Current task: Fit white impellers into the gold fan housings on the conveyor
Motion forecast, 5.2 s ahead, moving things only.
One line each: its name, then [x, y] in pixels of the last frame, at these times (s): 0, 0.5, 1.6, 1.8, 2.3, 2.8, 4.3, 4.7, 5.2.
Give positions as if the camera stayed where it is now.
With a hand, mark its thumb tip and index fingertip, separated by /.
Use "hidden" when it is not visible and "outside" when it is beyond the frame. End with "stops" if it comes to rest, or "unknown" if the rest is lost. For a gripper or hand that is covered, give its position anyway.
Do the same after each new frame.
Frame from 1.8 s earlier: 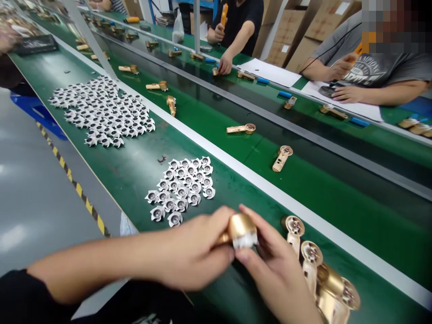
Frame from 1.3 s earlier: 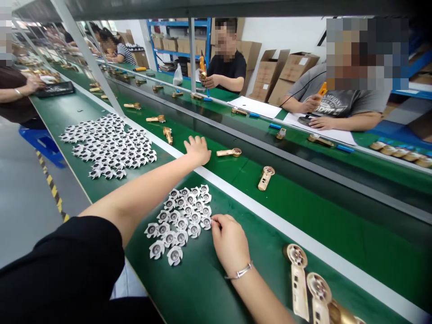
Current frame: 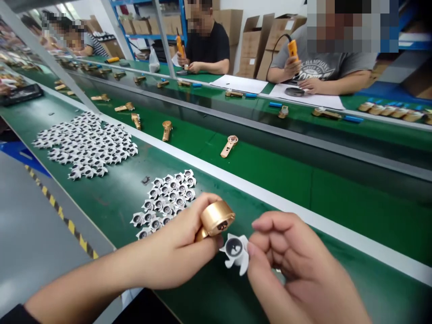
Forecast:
gold fan housing: [216, 219] [231, 232] [147, 125] [142, 118] stops
gold fan housing: [229, 146] [229, 146] [229, 146] [196, 127] [236, 185] [242, 206] [207, 135] stops
white impeller: hidden hidden [188, 195] [196, 196] [247, 204] [251, 218] hidden hidden hidden
bunch of white impellers: [164, 200] [164, 200] [164, 200] [164, 200] [164, 200] [164, 200] [169, 223] [220, 260] [228, 261]
left hand: [217, 240]/[224, 222] [218, 248]/[234, 219] [194, 134]/[189, 127] [209, 137]/[206, 132] [228, 201]/[237, 185] [228, 216]/[246, 192] [178, 262]/[170, 198] [207, 284]/[197, 208] [196, 235]/[198, 202]
right hand: [245, 252]/[247, 235] [251, 242]/[258, 227] [195, 198]/[192, 201] [204, 201]/[201, 207] [252, 204]/[257, 206] [257, 213]/[263, 214] [165, 208]/[165, 189] [239, 230]/[235, 208] [286, 298]/[274, 285]

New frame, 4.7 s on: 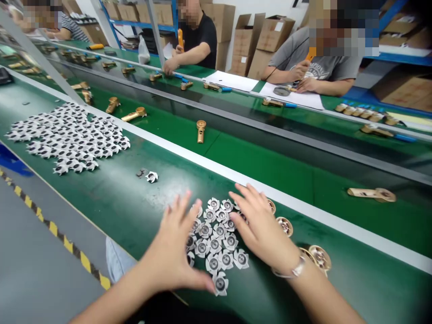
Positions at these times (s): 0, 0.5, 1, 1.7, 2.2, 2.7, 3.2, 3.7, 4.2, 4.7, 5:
gold fan housing: [270, 207] [270, 207] [281, 202] [316, 185] [320, 212] [313, 218] [284, 179] [250, 145] stops
gold fan housing: [371, 193] [371, 193] [371, 193] [371, 193] [371, 193] [371, 193] [371, 193] [371, 193] [315, 162] [313, 193] [312, 215]
bunch of white impellers: [216, 238] [236, 243] stops
white impeller: hidden [248, 219] [246, 216] [278, 224] [294, 226] [294, 231] [267, 183] hidden hidden hidden hidden
white impeller: hidden [246, 205] [246, 205] [246, 205] [246, 205] [246, 205] [246, 205] [241, 207] [290, 212] [280, 221] [279, 228]
left hand: [204, 262]/[194, 196] [193, 221]/[194, 191] [294, 212]/[260, 199] [300, 196]/[285, 189] [280, 217]/[282, 211] [265, 215]/[269, 207] [253, 183]/[253, 168] [262, 153]/[255, 135] [288, 175]/[284, 170] [275, 206]/[268, 198] [271, 221]/[268, 215]
right hand: [233, 213]/[229, 195] [272, 266]/[262, 258] [256, 221]/[250, 222] [284, 235]/[283, 241] [301, 231]/[304, 230] [301, 229]/[315, 224] [285, 215]/[275, 208] [254, 208]/[247, 208] [299, 219]/[294, 222] [296, 226]/[292, 229] [292, 229]/[298, 233]

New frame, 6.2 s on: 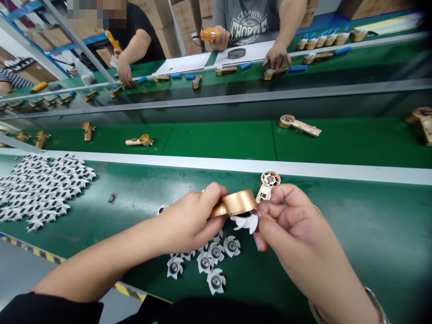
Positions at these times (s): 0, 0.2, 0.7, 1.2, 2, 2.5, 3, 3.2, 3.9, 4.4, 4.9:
gold fan housing: [237, 203] [240, 204] [236, 202] [237, 209] [183, 136] [180, 133] stops
gold fan housing: [299, 125] [299, 125] [299, 125] [299, 125] [299, 125] [292, 139] [281, 160] [299, 190] hidden [259, 162] [194, 129]
white impeller: [245, 221] [248, 223] [239, 218] [240, 229] [190, 141] hidden hidden hidden hidden hidden hidden
white impeller: [232, 246] [232, 246] [232, 246] [232, 246] [232, 246] [242, 240] [281, 216] [284, 214] [285, 221] [249, 171] hidden
left hand: [216, 215]/[223, 206] [212, 210]/[221, 203] [243, 225]/[215, 204] [229, 232]/[237, 228] [187, 145]/[181, 142] unknown
right hand: [255, 212]/[271, 208] [255, 213]/[272, 208] [250, 202]/[253, 190] [229, 243]/[229, 205] [254, 241]/[238, 242] [256, 243]/[253, 249] [292, 211]/[284, 214] [291, 210]/[287, 214] [291, 214]/[291, 213] [263, 215]/[252, 210] [229, 234]/[218, 236]

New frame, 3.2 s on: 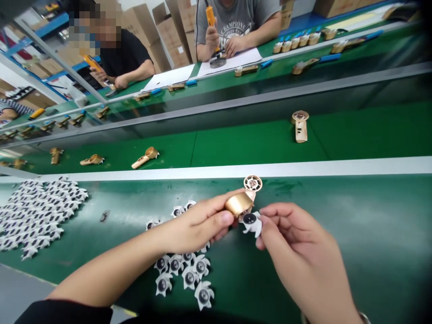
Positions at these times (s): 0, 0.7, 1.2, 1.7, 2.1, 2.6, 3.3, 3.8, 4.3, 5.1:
gold fan housing: [238, 205] [258, 224] [213, 178] [110, 159] stops
gold fan housing: [252, 187] [252, 187] [252, 187] [245, 199] [232, 186] [233, 212] [190, 150] [141, 151] stops
gold fan housing: [300, 125] [300, 125] [300, 125] [300, 125] [300, 125] [300, 125] [300, 125] [300, 125] [217, 143] [233, 209]
white impeller: [251, 222] [255, 231] [225, 180] hidden hidden hidden hidden hidden hidden hidden
white impeller: hidden hidden [201, 244] [201, 244] [240, 220] [245, 223] [197, 148] hidden hidden hidden
white impeller: hidden hidden [201, 266] [201, 266] [201, 266] [201, 266] [201, 266] [199, 270] [231, 227] [247, 220]
left hand: [232, 215]/[248, 195] [235, 226]/[251, 195] [211, 183]/[218, 161] [241, 179]/[220, 180] [230, 195]/[227, 189] [229, 220]/[242, 198] [193, 160]/[189, 141] [196, 145]/[190, 137] [223, 155]/[222, 153] [220, 215]/[235, 192]
right hand: [260, 218]/[258, 222] [262, 221]/[262, 220] [238, 224]/[231, 219] [215, 245]/[205, 248] [247, 222]/[245, 226] [253, 217]/[259, 216] [223, 235]/[214, 233] [215, 260]/[208, 271] [240, 226]/[242, 231] [257, 214]/[259, 216]

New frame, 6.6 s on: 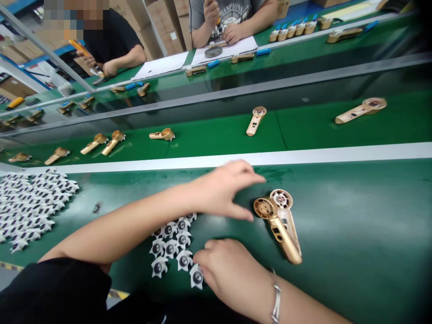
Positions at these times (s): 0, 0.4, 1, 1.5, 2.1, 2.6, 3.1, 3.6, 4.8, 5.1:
gold fan housing: [276, 227] [245, 201] [227, 183] [230, 196] [231, 198] [233, 210] [173, 181] [93, 142] stops
gold fan housing: [256, 121] [256, 121] [256, 121] [256, 121] [256, 121] [256, 121] [256, 121] [182, 125] [214, 194] [171, 141]
white impeller: [196, 276] [199, 266] [243, 202] [239, 208] [241, 213] [246, 222] hidden hidden hidden hidden
white impeller: hidden hidden hidden hidden hidden hidden [189, 215] [197, 212] [225, 206] [186, 141]
left hand: [246, 208]/[256, 175] [242, 192]/[254, 192] [225, 190]/[218, 201] [229, 207]/[217, 215] [226, 210]/[218, 219] [226, 227]/[224, 212] unknown
right hand: [205, 267]/[208, 276] [209, 260]/[209, 265] [249, 202]/[251, 203] [247, 205]/[249, 207] [249, 207]/[257, 202] [249, 200]/[252, 191] [203, 219]/[194, 218] [205, 209]/[203, 217] [233, 190]/[236, 183] [209, 208]/[201, 205]

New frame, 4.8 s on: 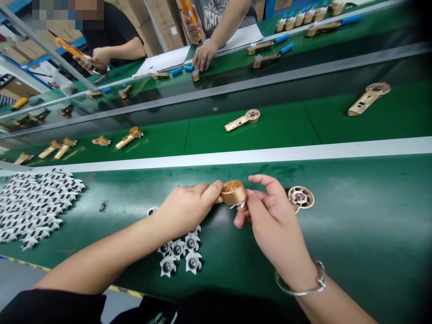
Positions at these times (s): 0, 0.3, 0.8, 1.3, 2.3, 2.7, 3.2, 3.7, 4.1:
gold fan housing: [232, 193] [182, 135] [150, 130] stops
gold fan housing: [242, 120] [242, 120] [228, 117] [234, 160] [247, 173] [246, 174] [195, 128] [164, 123] [164, 123]
gold fan housing: [299, 199] [299, 199] [299, 199] [299, 199] [299, 199] [299, 199] [299, 199] [288, 210] [274, 169]
white impeller: [238, 204] [192, 137] hidden hidden hidden hidden hidden hidden hidden
white impeller: [199, 209] [199, 209] [204, 209] [243, 186] [251, 186] [251, 187] [200, 131] hidden hidden
white impeller: hidden [193, 227] [193, 227] [193, 227] [193, 227] [193, 227] [193, 227] [195, 223] [214, 223]
left hand: [211, 198]/[217, 187] [187, 146]/[179, 140] [230, 125]/[226, 115] [229, 178]/[228, 170] [228, 185]/[234, 167] [228, 189]/[234, 171] [194, 140]/[190, 127] [281, 188]/[250, 186] [258, 178]/[257, 172]
right hand: [247, 187]/[248, 181] [219, 206]/[211, 203] [216, 205]/[210, 211] [252, 184]/[258, 180] [261, 180]/[269, 172] [262, 183]/[272, 171] [222, 211]/[214, 209] [206, 224]/[200, 224] [223, 220]/[223, 230]

